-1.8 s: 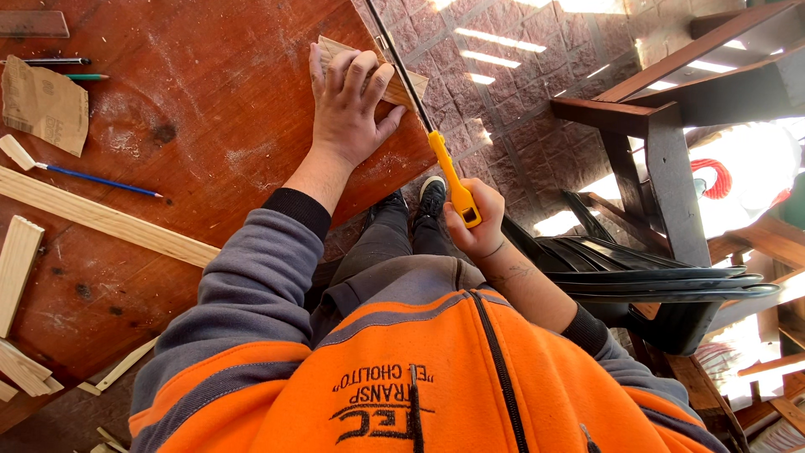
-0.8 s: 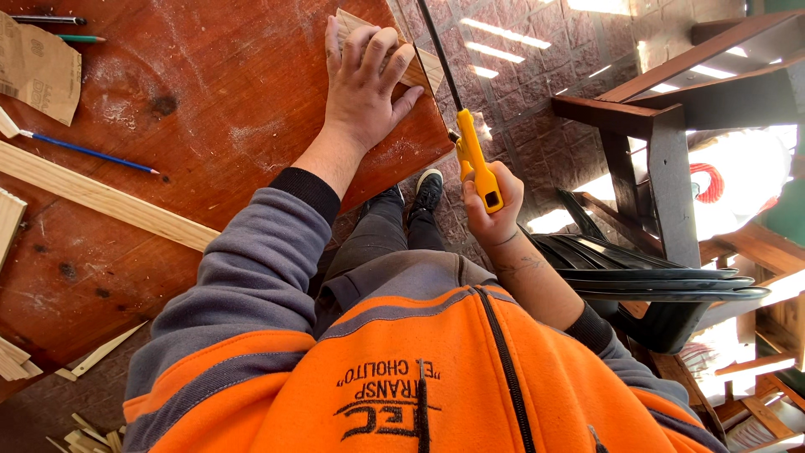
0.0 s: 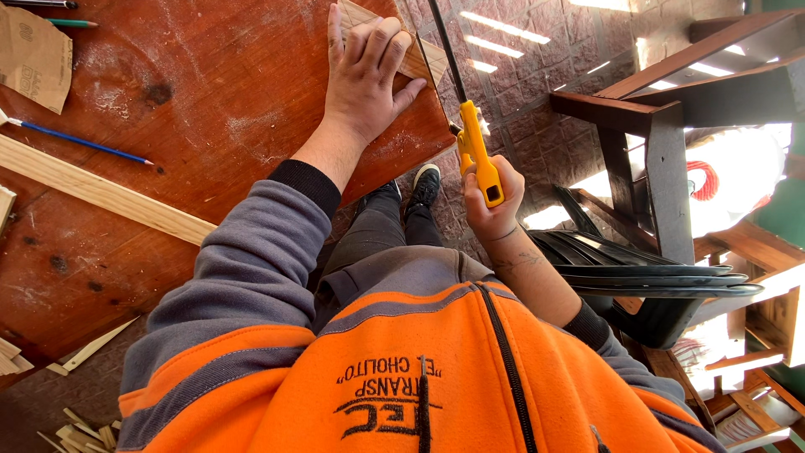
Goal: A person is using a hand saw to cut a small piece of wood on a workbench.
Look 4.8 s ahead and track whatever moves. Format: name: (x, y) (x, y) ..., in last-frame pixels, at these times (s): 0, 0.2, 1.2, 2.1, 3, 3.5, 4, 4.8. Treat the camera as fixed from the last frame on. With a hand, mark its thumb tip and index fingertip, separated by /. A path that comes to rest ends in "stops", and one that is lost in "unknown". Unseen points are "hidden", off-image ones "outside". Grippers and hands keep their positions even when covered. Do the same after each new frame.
hacksaw with yellow handle: (469, 115) (467, 112) (452, 70) (459, 81) (478, 150) (472, 143) (460, 109) (455, 71)
right hand: (468, 177)/(469, 179) (465, 174)/(467, 180) (453, 141)/(461, 153) (458, 153)/(463, 160) (473, 206)/(475, 206) (469, 199)/(471, 199) (458, 172)/(464, 179) (455, 142)/(459, 155)

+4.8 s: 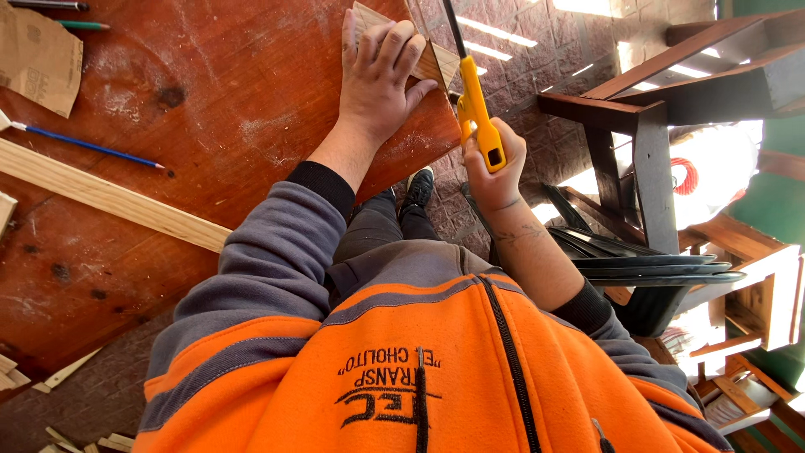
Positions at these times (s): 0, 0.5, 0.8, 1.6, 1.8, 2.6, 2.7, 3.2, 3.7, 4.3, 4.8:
hacksaw with yellow handle: (469, 72) (491, 161) (466, 90) (508, 95) (524, 76) (517, 60) (503, 62) (478, 80) (472, 94) (496, 90) (494, 89)
short piece of light wood: (410, 50) (411, 51) (413, 51) (412, 38) (416, 37) (414, 34) (415, 34) (414, 33) (421, 36) stops
left hand: (436, 80)/(420, 42) (437, 80)/(420, 42) (437, 84)/(421, 41) (437, 72)/(419, 36) (434, 63)/(417, 33) outside outside (388, 0)/(404, 4) (403, 15)/(410, 5) (411, 3)/(411, 3) outside/(410, 4)
right hand: (469, 140)/(473, 153) (488, 210)/(493, 224) (466, 152)/(475, 166) (509, 160)/(508, 166) (522, 146)/(523, 154) (514, 137)/(515, 148) (501, 137)/(500, 143) (471, 148)/(470, 154) (471, 157)/(471, 154) (490, 152)/(490, 153) (489, 156)/(488, 158)

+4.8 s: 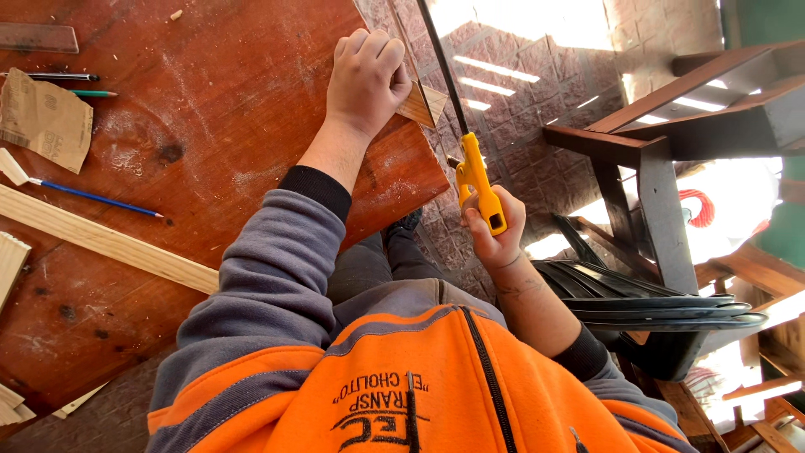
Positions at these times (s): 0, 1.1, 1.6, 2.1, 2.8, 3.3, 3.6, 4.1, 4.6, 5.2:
hacksaw with yellow handle: (470, 146) (481, 166) (466, 123) (447, 80) (480, 145) (427, 24) (442, 68) (467, 111) (417, 39) (456, 81)
right hand: (468, 209)/(469, 211) (481, 225)/(480, 233) (467, 190)/(468, 197) (454, 156)/(459, 171) (488, 220)/(493, 239) (435, 100)/(447, 114) (451, 149)/(456, 158) (488, 214)/(519, 181) (438, 111)/(453, 125) (470, 158)/(469, 172)

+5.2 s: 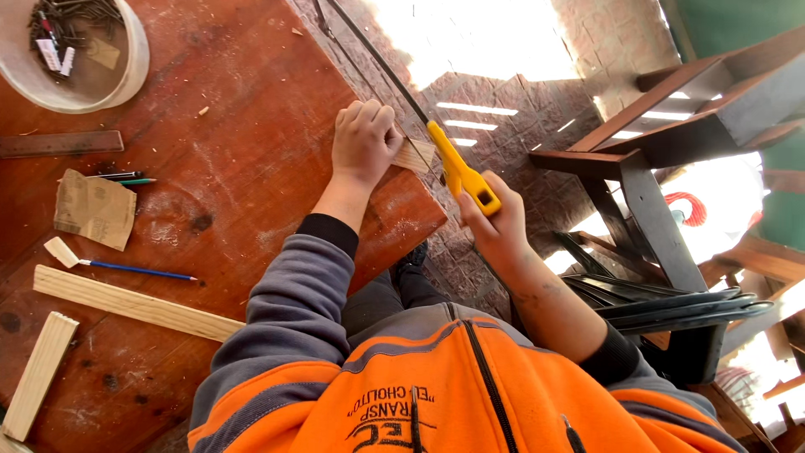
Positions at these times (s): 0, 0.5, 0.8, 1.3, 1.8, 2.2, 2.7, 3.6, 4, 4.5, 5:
hacksaw with yellow handle: (438, 133) (466, 180) (464, 182) (450, 192) (452, 195) (449, 186) (449, 186) (445, 184) (446, 185) (441, 177) (429, 158)
short piece of light wood: (402, 150) (402, 151) (402, 150) (383, 153) stops
left hand: (385, 130)/(383, 131) (391, 126)/(385, 135) (395, 135)/(385, 140) (372, 150)/(365, 148) (402, 172)/(368, 148) (409, 183)/(374, 148) (414, 179)/(375, 146) (411, 175)/(375, 145) stops
right hand: (458, 194)/(460, 205) (475, 233)/(474, 234) (473, 235)/(478, 238) (459, 248)/(465, 253) (466, 248)/(463, 242) (460, 237)/(460, 237) (458, 233)/(458, 237) (452, 227)/(453, 238) (454, 228)/(456, 238) (450, 222)/(455, 236) (440, 207)/(447, 220)

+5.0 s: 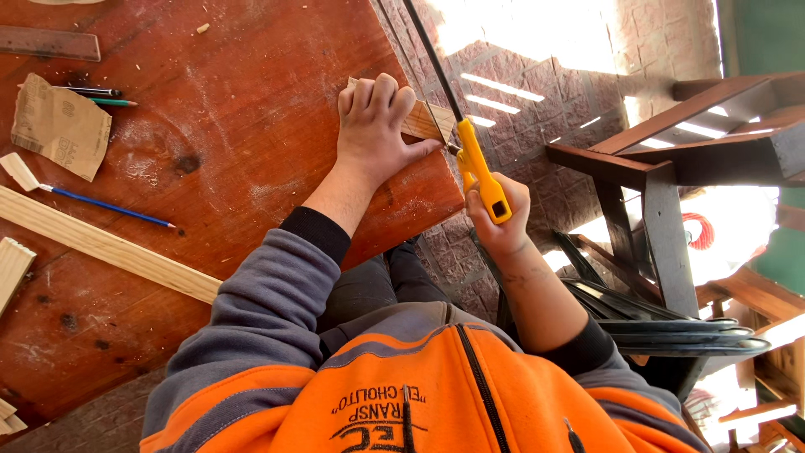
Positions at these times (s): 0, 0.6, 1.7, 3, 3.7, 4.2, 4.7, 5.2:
hacksaw with yellow handle: (468, 133) (491, 183) (476, 161) (497, 189) (484, 142) (490, 151) (494, 164) (507, 195)
left hand: (436, 146)/(402, 107) (433, 151)/(403, 113) (438, 148)/(405, 107) (432, 155)/(407, 122) stops
right hand: (469, 192)/(475, 208) (488, 229)/(490, 245) (478, 209)/(479, 222) (496, 239)/(501, 248) (487, 205)/(489, 214) (491, 209)/(491, 219) (494, 219)/(495, 230) (507, 241)/(508, 257)

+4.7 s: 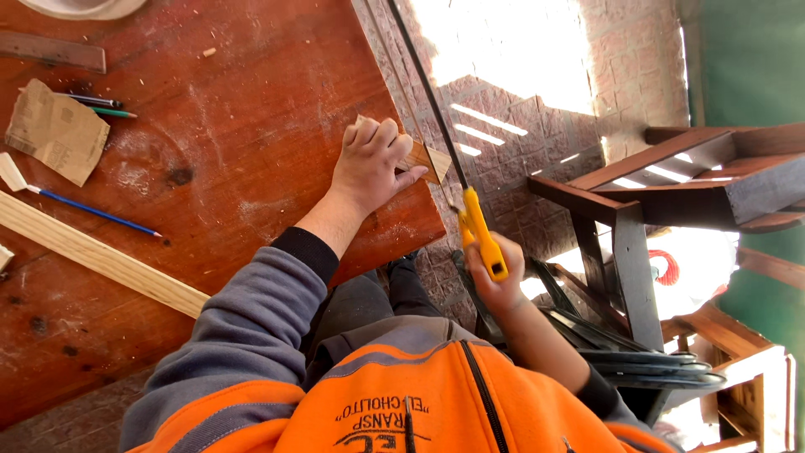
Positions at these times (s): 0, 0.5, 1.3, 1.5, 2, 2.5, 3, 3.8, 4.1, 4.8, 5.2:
hacksaw with yellow handle: (472, 200) (482, 229) (460, 144) (465, 142) (451, 127) (406, 64) (442, 124) (435, 124) (413, 77) (492, 219) (466, 172)
right hand: (469, 251)/(469, 261) (480, 272)/(480, 288) (490, 224)/(495, 183) (497, 224)/(495, 175) (480, 200)/(480, 156) (422, 123)/(425, 83) (457, 201)/(473, 163) (456, 197)/(459, 161) (426, 154)/(429, 118) (509, 297)/(522, 255) (489, 246)/(491, 208)

